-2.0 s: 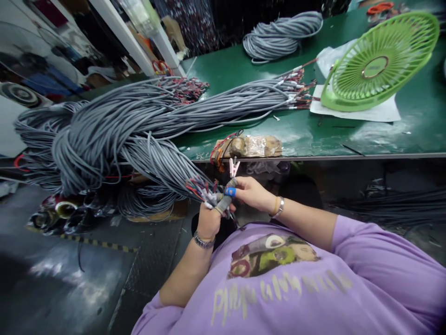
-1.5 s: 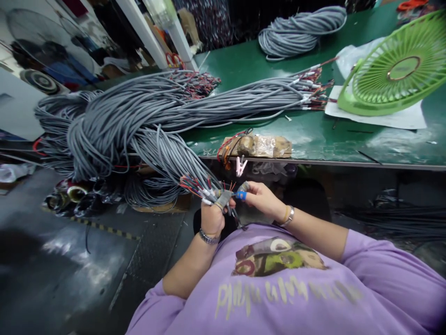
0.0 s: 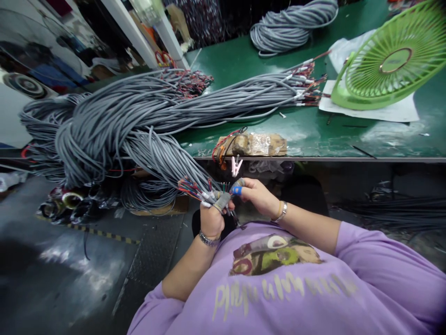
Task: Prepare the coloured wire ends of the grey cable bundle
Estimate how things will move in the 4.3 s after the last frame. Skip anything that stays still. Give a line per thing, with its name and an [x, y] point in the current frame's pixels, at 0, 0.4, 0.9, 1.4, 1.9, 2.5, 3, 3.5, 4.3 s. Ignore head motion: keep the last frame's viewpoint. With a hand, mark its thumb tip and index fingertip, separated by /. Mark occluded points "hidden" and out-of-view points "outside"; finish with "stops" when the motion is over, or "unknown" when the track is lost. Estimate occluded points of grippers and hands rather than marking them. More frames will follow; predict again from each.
left hand: [228, 194]/[229, 203] [232, 194]/[231, 202] [236, 185]/[233, 194] [236, 186]/[234, 194] [235, 190]/[235, 200] [238, 186]/[237, 196] [234, 190]/[235, 199] [234, 185]/[233, 192] [233, 188]/[233, 196]
right hand: [233, 189]/[236, 192] [241, 160]/[237, 175] [238, 150]/[230, 167] [241, 150]/[231, 166] [239, 159]/[234, 170] [238, 153]/[231, 165] [240, 154]/[232, 167] [243, 156]/[237, 169] [242, 151]/[232, 165]

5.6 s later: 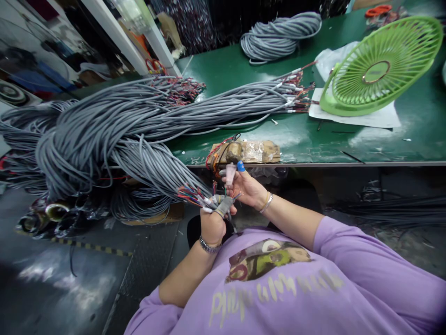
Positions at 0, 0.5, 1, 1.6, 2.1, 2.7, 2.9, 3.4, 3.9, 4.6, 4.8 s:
left hand: [230, 197]/[231, 208] [235, 203]/[236, 211] [232, 198]/[232, 203] [229, 200]/[229, 206] [229, 200]/[227, 206] [225, 198]/[224, 204] [225, 198]/[224, 203] [226, 198]/[226, 205] [225, 197]/[225, 203] [230, 191]/[229, 198] [231, 191]/[229, 199]
right hand: [237, 160]/[226, 173] [230, 198]/[233, 197] [233, 197]/[234, 195] [228, 195]/[234, 197] [223, 196]/[231, 195] [226, 197]/[232, 196] [229, 201]/[235, 200] [229, 194]/[234, 194] [228, 197]/[233, 197] [236, 161]/[226, 179] [237, 159]/[223, 175]

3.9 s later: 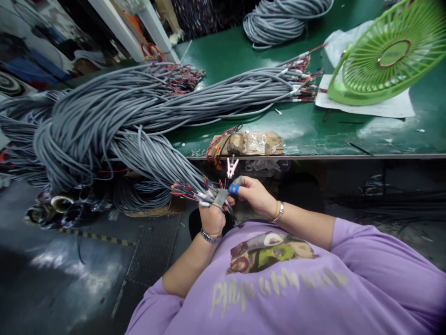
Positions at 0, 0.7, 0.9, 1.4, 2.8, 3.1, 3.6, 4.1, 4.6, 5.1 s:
right hand: [230, 190]/[234, 190] [237, 153]/[227, 171] [238, 151]/[224, 168] [238, 150]/[226, 167] [235, 154]/[226, 165] [234, 156]/[226, 167] [238, 152]/[228, 166] [233, 158]/[232, 170] [234, 152]/[226, 167] [237, 151]/[225, 167]

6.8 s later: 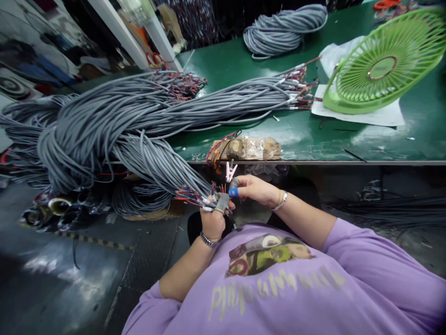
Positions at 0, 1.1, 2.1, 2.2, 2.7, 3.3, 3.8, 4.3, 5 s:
left hand: [226, 195]/[225, 200] [231, 198]/[231, 205] [230, 187]/[229, 193] [230, 187]/[229, 193] [229, 194]/[229, 203] [233, 196]/[233, 202] [232, 199]/[231, 202] [224, 194]/[225, 198] [230, 189]/[231, 196]
right hand: [229, 194]/[235, 193] [227, 193]/[233, 194] [233, 158]/[228, 174] [232, 157]/[228, 173] [233, 174]/[234, 188] [234, 189]/[236, 189] [226, 193]/[232, 195] [230, 191]/[235, 192] [232, 157]/[227, 174]

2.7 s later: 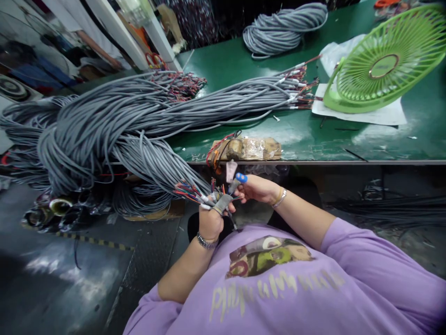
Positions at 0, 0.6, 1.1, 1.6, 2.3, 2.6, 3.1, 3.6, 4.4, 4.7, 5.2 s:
left hand: [229, 195]/[229, 204] [233, 197]/[233, 203] [232, 200]/[231, 203] [224, 195]/[225, 199] [230, 190]/[231, 197] [233, 190]/[234, 196] [229, 195]/[230, 200] [230, 188]/[230, 194] stops
right hand: [233, 175]/[234, 189] [234, 189]/[236, 190] [226, 194]/[232, 195] [230, 192]/[235, 193] [232, 158]/[227, 174] [233, 155]/[228, 172] [236, 159]/[228, 174] [233, 158]/[228, 173] [234, 161]/[229, 173] [234, 157]/[224, 175] [236, 155]/[223, 170]

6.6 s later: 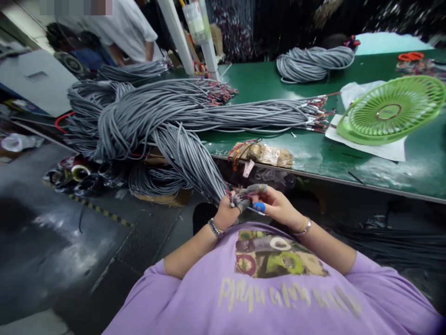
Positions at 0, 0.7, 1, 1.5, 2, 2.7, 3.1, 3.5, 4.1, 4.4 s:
left hand: [251, 203]/[252, 196] [239, 224]/[243, 210] [238, 208]/[239, 205] [229, 178]/[232, 177] [244, 194]/[238, 173] [239, 196]/[232, 180] [245, 200]/[240, 186] [209, 186]/[212, 182] [243, 191]/[242, 189] [237, 188]/[237, 195]
right hand: [255, 204]/[249, 195] [254, 215]/[252, 215] [244, 208]/[241, 201] [234, 203]/[235, 196] [239, 201]/[235, 198] [240, 198]/[237, 198] [241, 203]/[237, 200] [247, 196]/[244, 196] [235, 207]/[238, 207] [246, 192]/[243, 191]

